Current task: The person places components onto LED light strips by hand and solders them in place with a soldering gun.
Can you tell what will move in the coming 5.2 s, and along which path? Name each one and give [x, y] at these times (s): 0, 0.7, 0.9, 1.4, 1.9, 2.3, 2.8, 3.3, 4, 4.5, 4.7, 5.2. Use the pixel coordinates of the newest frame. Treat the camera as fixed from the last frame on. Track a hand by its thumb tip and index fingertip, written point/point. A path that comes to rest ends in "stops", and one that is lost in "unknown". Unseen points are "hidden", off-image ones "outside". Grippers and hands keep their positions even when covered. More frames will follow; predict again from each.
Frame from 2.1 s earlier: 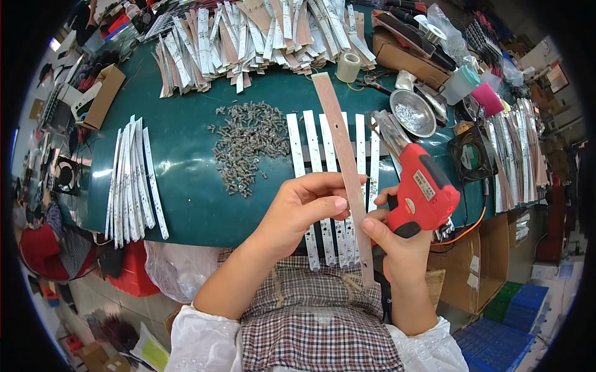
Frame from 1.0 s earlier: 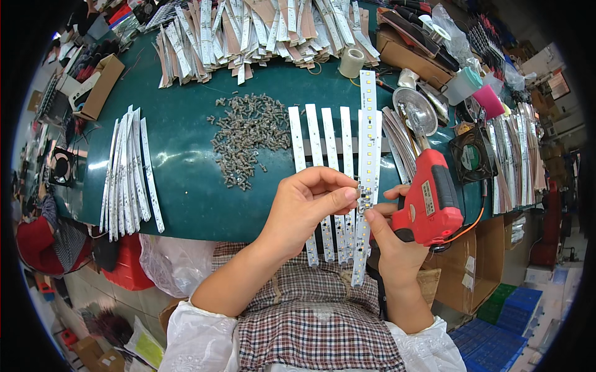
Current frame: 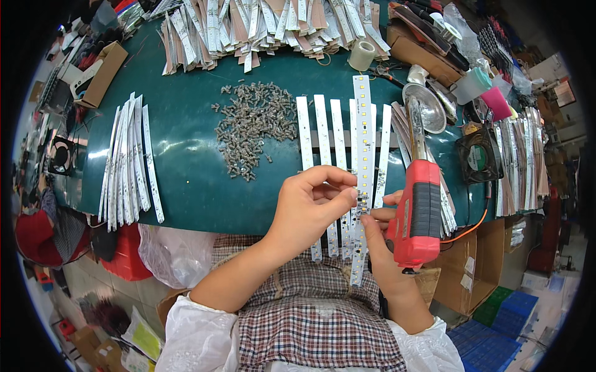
red soldering gun: [421, 205] [437, 218] [441, 217] [422, 236] [388, 242] [383, 241] [444, 236] [443, 154] [464, 155] [538, 222] [534, 225] [493, 201]
white LED strip: [364, 177] [307, 181] [327, 179] [314, 177] [312, 177] [312, 178] [313, 176] [318, 176] stops
white LED strip: hidden hidden hidden hidden hidden hidden hidden hidden hidden [503, 208] [500, 221] [456, 184]
left hand: [355, 192]/[352, 181] [298, 177]/[295, 174] [317, 177]/[314, 173] [303, 172]/[300, 160] [306, 174]/[309, 163] [305, 175]/[309, 164] [308, 174]/[310, 164] [316, 183]/[314, 162] [238, 110]/[236, 106] [247, 102]/[245, 98] [250, 106]/[245, 103] [242, 100]/[248, 100]
right hand: [362, 222]/[391, 201] [377, 232]/[399, 213] [385, 232]/[406, 212] [387, 249]/[400, 226] [355, 261]/[359, 254] [353, 258]/[359, 257] [406, 242]/[415, 232] [436, 175]/[452, 162] [446, 175]/[462, 166] [516, 205]/[526, 202] [505, 220]/[519, 209] [442, 216]/[467, 191]

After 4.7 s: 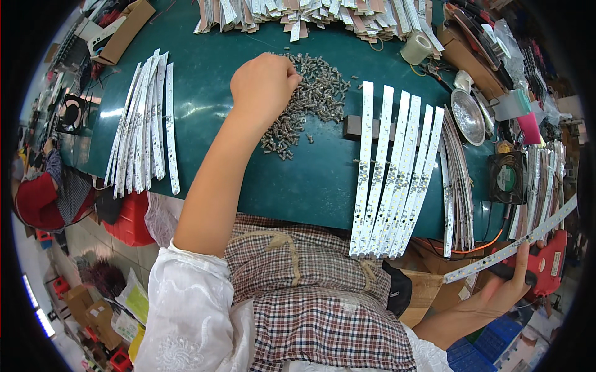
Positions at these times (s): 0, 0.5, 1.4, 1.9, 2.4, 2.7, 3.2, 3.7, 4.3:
red soldering gun: [546, 260] [522, 230] [472, 202] [469, 204] [468, 205] [467, 207] [472, 211] [435, 247] [407, 242]
white LED strip: [518, 247] [493, 205] [413, 183] [409, 187] [410, 186] [410, 186] [360, 172] [348, 167] [349, 167]
left hand: [294, 78]/[289, 73] [294, 69]/[298, 70] [403, 197]/[400, 203] [399, 199]/[394, 204] [397, 202]/[394, 205] [396, 202]/[391, 195] [357, 162]/[354, 162] [339, 155]/[339, 145] [337, 159]/[345, 148]
right hand: [523, 248]/[536, 241] [476, 233]/[500, 214] [412, 222]/[440, 197] [409, 222]/[438, 197] [405, 222]/[435, 197] [404, 221]/[432, 197] [421, 221]/[436, 205] [397, 261]/[408, 240] [374, 256]/[378, 254]

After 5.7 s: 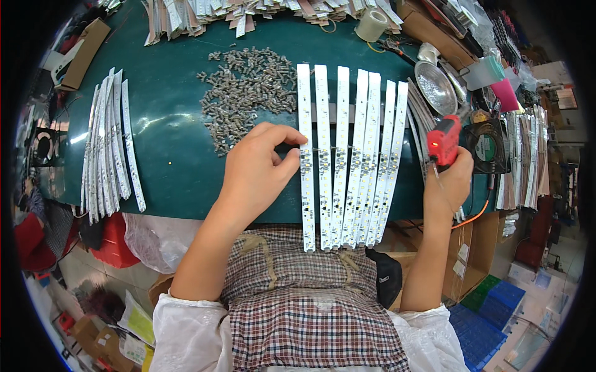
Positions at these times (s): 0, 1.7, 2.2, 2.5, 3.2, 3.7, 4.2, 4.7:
red soldering gun: [444, 144] [475, 161] [460, 154] [488, 173] [513, 221] [450, 175] [452, 180] [447, 193]
white LED strip: hidden [465, 138] [450, 135] [465, 166] [483, 203] [377, 164] [378, 167] [369, 162]
pile of white LED strips: [109, 146] [72, 150] stops
left hand: [293, 153]/[299, 141] [92, 111]/[78, 103] [249, 110]/[246, 107] [254, 117]/[245, 116] [265, 118]/[270, 118] [337, 167]/[343, 164] [351, 179]/[359, 173] [370, 191]/[384, 186]
right hand: [436, 158]/[456, 149] [463, 183]/[485, 169] [451, 177]/[471, 163] [463, 183]/[482, 175] [468, 228]/[489, 205] [386, 204]/[415, 173] [391, 201]/[420, 175] [372, 217]/[406, 181]

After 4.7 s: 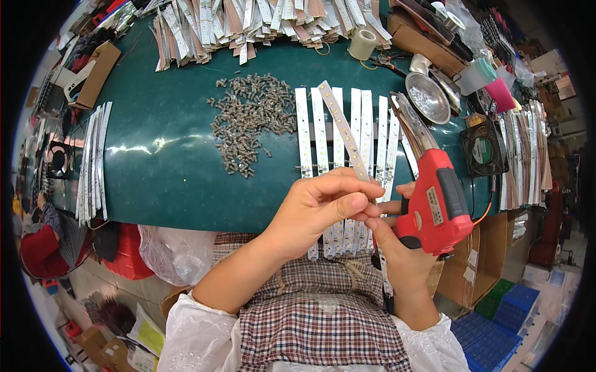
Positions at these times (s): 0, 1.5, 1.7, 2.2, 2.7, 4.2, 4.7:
red soldering gun: [438, 197] [432, 206] [423, 215] [450, 218] [456, 223] [388, 239] [393, 241]
white LED strip: [361, 173] [362, 184] [357, 185] [303, 175] [336, 172] hidden [324, 171]
left hand: [362, 199]/[376, 194] [355, 201]/[354, 197] [352, 204]/[350, 194] [292, 170]/[290, 169] [325, 165]/[322, 163] unknown
right hand: [368, 224]/[399, 189] [362, 229]/[396, 193] [356, 230]/[392, 196] [385, 231]/[419, 200] [397, 232]/[428, 206] [355, 258]/[362, 249] [359, 261]/[366, 250]

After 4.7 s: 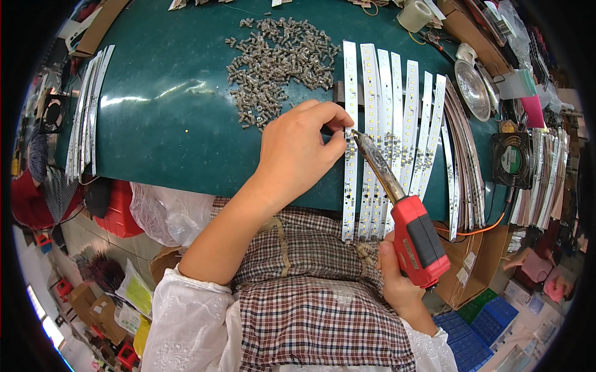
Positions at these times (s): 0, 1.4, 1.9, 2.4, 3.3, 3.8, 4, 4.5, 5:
red soldering gun: [416, 234] [457, 151] [459, 150] [465, 149] [464, 149] [483, 172] [450, 138] [443, 138] [535, 214]
white LED strip: hidden hidden hidden hidden hidden [454, 152] [426, 131] [411, 147] [511, 156]
bunch of white LED strips: [395, 149] [392, 152] [392, 156] [294, 124] [132, 114] stops
left hand: [338, 135]/[344, 122] [427, 77]/[385, 54] [437, 83]/[412, 74] outside [179, 21]/[175, 21] [274, 18]/[266, 14] [270, 7]/[258, 7] [357, 95]/[355, 90] [391, 139]/[392, 138]
right hand: [376, 249]/[385, 239] [448, 170]/[470, 161] [450, 170]/[472, 162] [454, 171]/[476, 158] [457, 174]/[475, 159] [461, 191]/[486, 175] [438, 163]/[465, 145] [428, 166]/[455, 146] [487, 180]/[514, 175]

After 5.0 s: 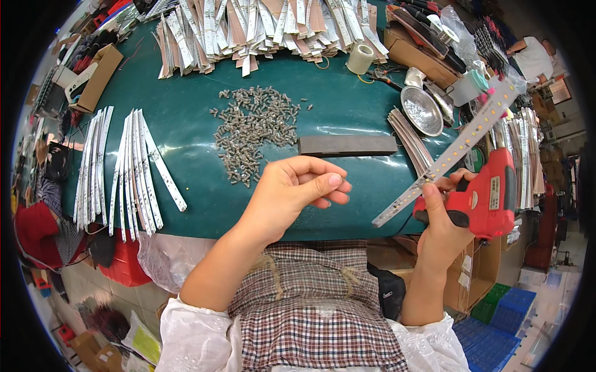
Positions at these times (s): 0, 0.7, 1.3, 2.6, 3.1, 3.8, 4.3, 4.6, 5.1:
red soldering gun: [486, 197] [430, 184] [430, 189] [435, 252] [424, 246] [466, 243] [435, 243] [431, 241] [468, 235]
white LED strip: [449, 158] [372, 174] [366, 178] [381, 174] stops
left hand: [338, 175]/[342, 174] [356, 189]/[358, 191] [354, 193]/[349, 192] [369, 173]/[370, 160] [371, 173]/[377, 164] stops
right hand: [430, 185]/[457, 173] [371, 210]/[398, 182] [366, 215]/[396, 185] [406, 260]/[411, 252] [397, 256]/[401, 252] [434, 245]/[439, 239] [408, 253]/[410, 251] [404, 252]/[406, 252] [440, 239]/[443, 236]

